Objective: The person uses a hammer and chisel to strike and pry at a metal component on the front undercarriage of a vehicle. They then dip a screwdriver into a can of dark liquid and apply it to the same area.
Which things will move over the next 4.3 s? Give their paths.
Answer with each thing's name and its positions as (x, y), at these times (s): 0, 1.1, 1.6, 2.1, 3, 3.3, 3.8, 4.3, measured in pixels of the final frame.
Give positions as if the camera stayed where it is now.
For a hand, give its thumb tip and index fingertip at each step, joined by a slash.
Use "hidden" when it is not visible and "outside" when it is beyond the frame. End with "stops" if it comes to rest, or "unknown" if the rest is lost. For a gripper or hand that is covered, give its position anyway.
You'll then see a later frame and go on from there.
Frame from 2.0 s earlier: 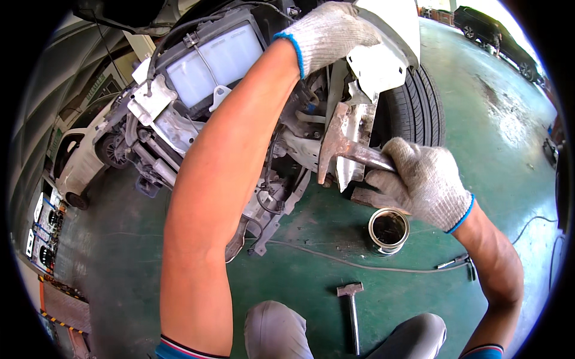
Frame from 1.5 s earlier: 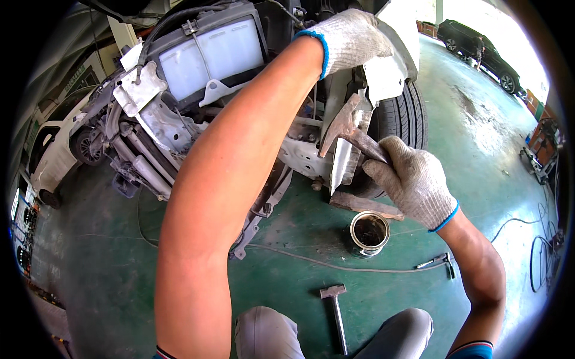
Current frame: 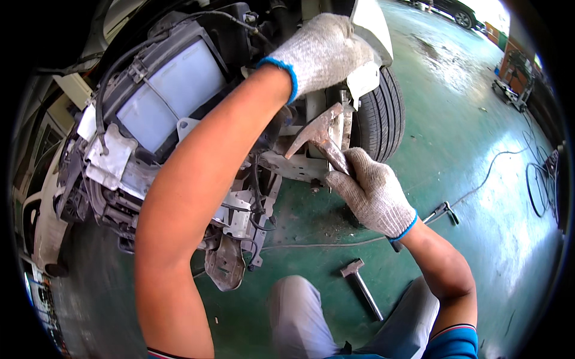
rusty chisel-peen hammer: (334, 154) (349, 150) (367, 173) (365, 170) (375, 178) (374, 174) (397, 218) (371, 174)
left hand: (371, 56)/(363, 58) (369, 56)/(358, 59) (371, 59)/(369, 57) (368, 61)/(367, 55) (364, 59)/(365, 60) (367, 60)/(368, 56) (378, 50)/(371, 49) (384, 57)/(385, 56)
right hand: (334, 179)/(347, 166) (327, 183)/(349, 171) (359, 174)/(372, 164) (367, 173)/(365, 153) (378, 179)/(373, 157) (378, 183)/(371, 166) (398, 217)/(398, 195) (401, 142)/(399, 131)

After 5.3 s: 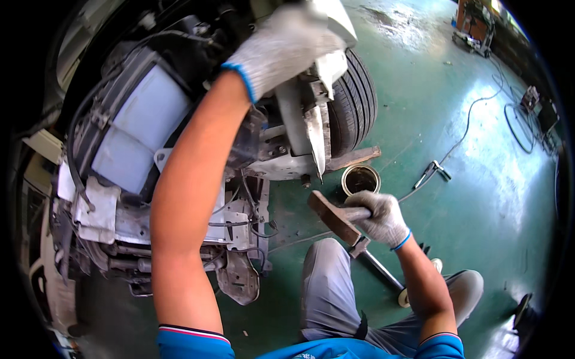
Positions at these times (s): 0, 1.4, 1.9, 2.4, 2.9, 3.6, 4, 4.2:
rusty chisel-peen hammer: (355, 215) (401, 111) (420, 164) (451, 222) (429, 235) (406, 170) (375, 142) (362, 137)
small sledgehammer with metal handle: (376, 265) (376, 265) (376, 265) (376, 265) (369, 261) (339, 216) (320, 182) (306, 177)
left hand: (354, 45)/(356, 46) (305, 54)/(306, 47) (314, 49)/(307, 44) (375, 231)/(375, 232) (366, 249)/(366, 253) (310, 162)/(304, 175) (301, 140)/(295, 155) (293, 142)/(284, 149)
right hand: (353, 216)/(352, 202) (397, 127)/(384, 135) (407, 170)/(401, 170) (448, 206)/(446, 211) (422, 219)/(419, 222) (404, 181)/(393, 183) (373, 147)/(358, 150) (358, 142)/(343, 146)

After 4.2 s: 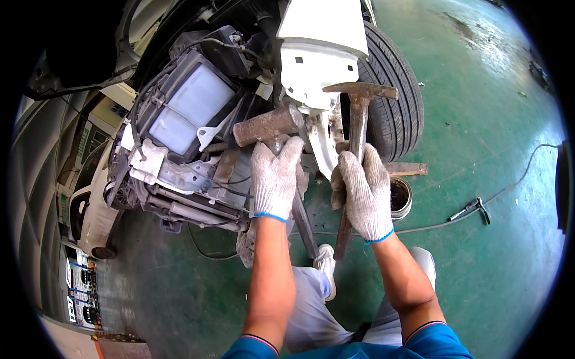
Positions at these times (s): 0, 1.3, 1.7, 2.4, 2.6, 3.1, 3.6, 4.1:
rusty chisel-peen hammer: (357, 148) (493, 163) (384, 132) (379, 129) (417, 138) (407, 168) (373, 160) (363, 132)
small sledgehammer with metal handle: (287, 172) (283, 169) (286, 169) (282, 171) (280, 169) (244, 177) (229, 180) (224, 177)
left hand: (298, 141)/(293, 145) (299, 142)/(294, 146) (300, 141)/(295, 147) (302, 145)/(300, 150) (304, 143)/(302, 147) (316, 146)/(310, 145) (297, 135)/(294, 142) (282, 137)/(282, 146)
right hand: (346, 153)/(339, 153) (505, 149)/(477, 124) (373, 131)/(364, 138) (367, 131)/(361, 142) (397, 133)/(380, 129) (399, 187)/(407, 173) (375, 176)/(377, 151) (368, 150)/(372, 125)

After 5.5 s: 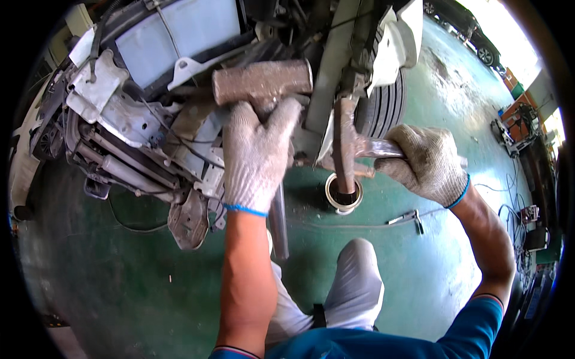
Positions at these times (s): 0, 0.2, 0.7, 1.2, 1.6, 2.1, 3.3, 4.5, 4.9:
rusty chisel-peen hammer: (385, 149) (377, 169) (410, 150) (415, 164) (410, 147) (409, 130) (381, 142) (384, 177) (404, 201)
small sledgehammer with metal handle: (270, 139) (264, 143) (290, 138) (317, 128) (315, 128) (308, 127) (240, 143) (254, 145) (298, 133)
left hand: (296, 105)/(286, 119) (287, 108)/(278, 122) (319, 112)/(302, 117) (340, 111)/(322, 108) (339, 109)/(319, 111) (332, 113)/(315, 113) (259, 108)/(253, 118) (276, 111)/(267, 125) (327, 105)/(313, 113)
right hand: (380, 170)/(397, 149) (373, 189)/(391, 167) (408, 166)/(420, 148) (409, 179)/(421, 161) (405, 164)/(417, 140) (409, 145)/(423, 124) (374, 187)/(383, 172) (379, 198)/(382, 176) (399, 214)/(399, 211)

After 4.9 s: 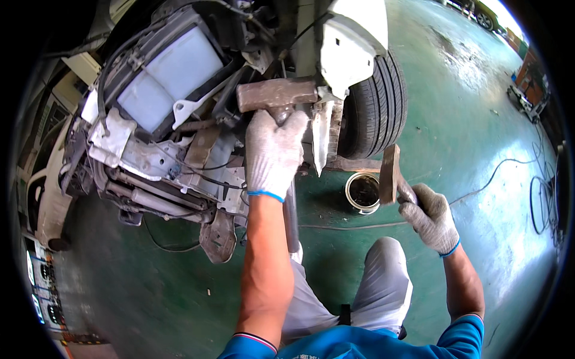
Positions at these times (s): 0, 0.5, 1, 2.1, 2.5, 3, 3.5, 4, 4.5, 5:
rusty chisel-peen hammer: (406, 192) (375, 151) (339, 138) (379, 135) (411, 147) (337, 146) (381, 167) (408, 167) (359, 143) (447, 141)
small sledgehammer with metal handle: (284, 145) (278, 146) (279, 147) (277, 147) (276, 149) (279, 146) (278, 148) (281, 136) (276, 132) (273, 136)
left hand: (304, 113)/(296, 124) (297, 108)/(291, 118) (298, 112)/(290, 122) (295, 117)/(290, 124) (294, 118)/(289, 124) (294, 114)/(288, 124) (300, 117)/(295, 122) (311, 106)/(305, 110) (301, 99)/(291, 106) (299, 107)/(291, 109)
right hand: (400, 206)/(405, 202) (364, 172)/(351, 170) (331, 162)/(322, 162) (363, 160)/(351, 161) (382, 163)/(368, 162) (328, 164)/(326, 169) (359, 186)/(353, 189) (401, 176)/(391, 167) (346, 155)/(340, 148) (427, 144)/(419, 130)

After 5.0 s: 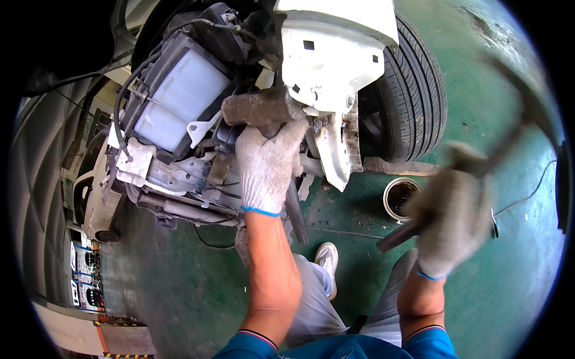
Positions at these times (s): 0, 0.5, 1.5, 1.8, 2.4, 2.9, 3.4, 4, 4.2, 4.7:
rusty chisel-peen hammer: (485, 166) (430, 154) (345, 171) (376, 149) (447, 184) (417, 183) (459, 198) hidden hidden (332, 17)
small sledgehammer with metal handle: (279, 154) (275, 157) (273, 160) (284, 156) (285, 137) (272, 133) (321, 164) (438, 202) (439, 176) (454, 172)
left hand: (304, 120)/(300, 122) (300, 123)/(295, 124) (301, 123)/(297, 129) (304, 123)/(301, 128) (295, 120)/(288, 134) (280, 121)/(265, 124) (341, 146)/(338, 157) (461, 141)/(460, 151) (456, 108)/(453, 128) (455, 89)/(458, 105)
right hand: (457, 170)/(449, 146) (412, 170)/(405, 156) (344, 182)/(358, 167) (359, 171)/(363, 164) (436, 197)/(435, 172) (407, 201)/(411, 167) (450, 217)/(456, 195) unknown

